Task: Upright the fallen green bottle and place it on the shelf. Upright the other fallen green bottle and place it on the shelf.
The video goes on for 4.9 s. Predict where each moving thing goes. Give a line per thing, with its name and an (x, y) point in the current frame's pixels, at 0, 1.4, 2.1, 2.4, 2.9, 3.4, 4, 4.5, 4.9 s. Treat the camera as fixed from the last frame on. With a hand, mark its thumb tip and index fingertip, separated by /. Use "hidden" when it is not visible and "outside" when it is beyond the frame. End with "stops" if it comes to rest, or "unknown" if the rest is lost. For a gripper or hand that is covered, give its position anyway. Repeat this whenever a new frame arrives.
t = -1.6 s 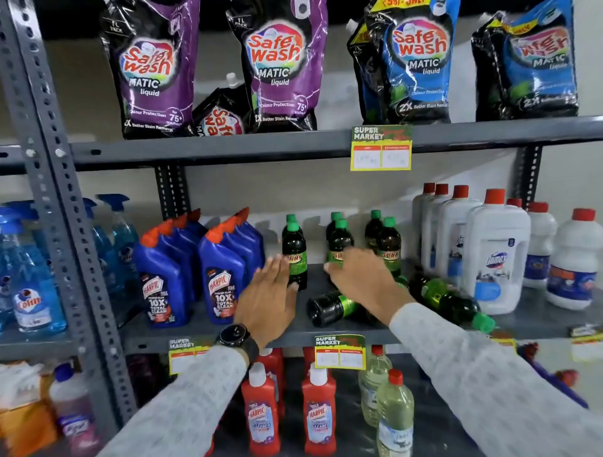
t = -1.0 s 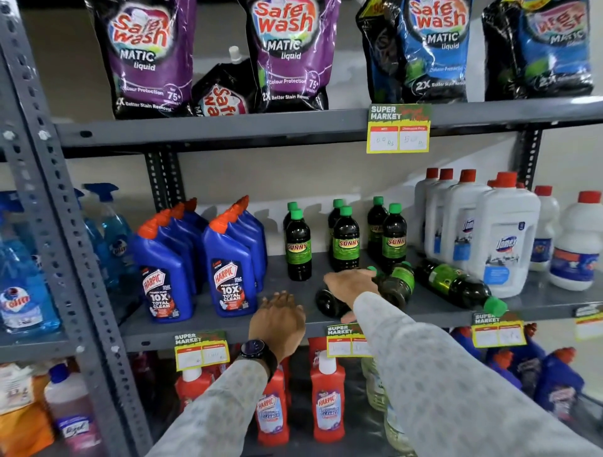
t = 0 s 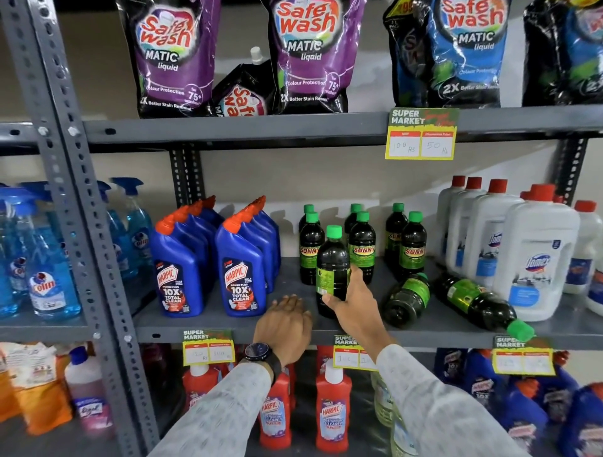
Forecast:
dark Sunny bottle with green cap: (407, 300) (407, 300) (407, 300) (407, 300) (407, 300) (409, 306) (384, 271) stops
right hand: (324, 296)/(345, 265) (324, 301)/(330, 270) (322, 303)/(333, 273) (319, 304)/(337, 274) (379, 265)/(419, 260) (389, 288)/(405, 294) (367, 288)/(395, 255) (374, 296)/(382, 269) (373, 296)/(384, 266)

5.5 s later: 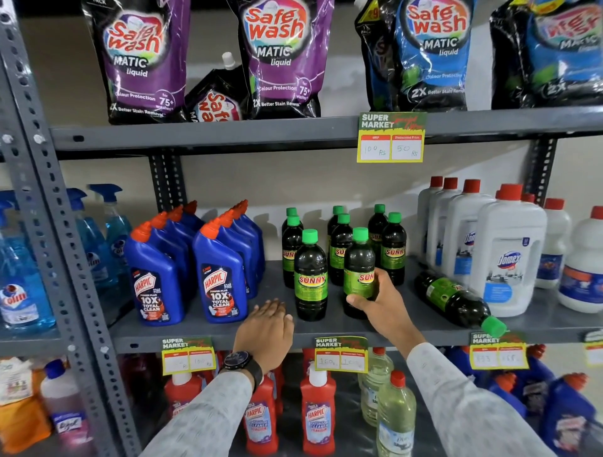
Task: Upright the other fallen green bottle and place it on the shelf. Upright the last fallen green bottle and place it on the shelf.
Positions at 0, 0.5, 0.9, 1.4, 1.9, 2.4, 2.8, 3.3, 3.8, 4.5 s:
dark Sunny bottle with green cap: (456, 301) (456, 301) (456, 301) (454, 301) (431, 278) (404, 271) (398, 278) stops
right hand: (348, 300)/(365, 272) (345, 299)/(366, 275) (379, 280)/(397, 256) (462, 319)/(495, 311) (451, 274)/(465, 272) (400, 232)/(416, 236) (389, 237)/(408, 234) (386, 300)/(400, 276) (390, 300)/(402, 276) (383, 301)/(401, 273)

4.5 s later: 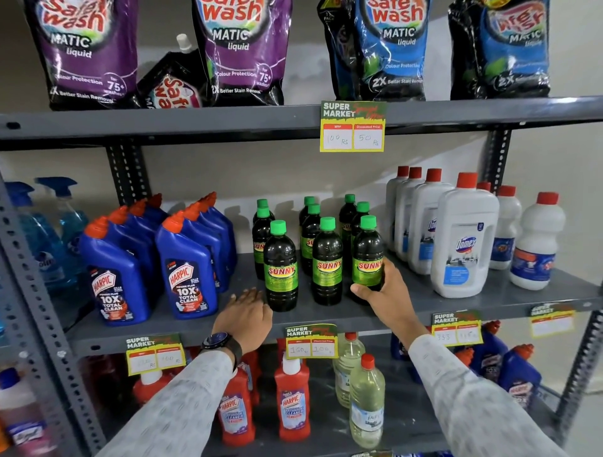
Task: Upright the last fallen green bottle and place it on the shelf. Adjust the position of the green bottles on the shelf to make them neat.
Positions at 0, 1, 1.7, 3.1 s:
dark Sunny bottle with green cap: (281, 268) (280, 267) (263, 270) (265, 270)
left hand: (266, 303)/(262, 289) (295, 294)/(274, 266) (273, 301)/(255, 271) (332, 293)/(310, 264)
right hand: (352, 289)/(369, 261) (314, 288)/(335, 270) (304, 293)/(326, 267) (364, 291)/(384, 258)

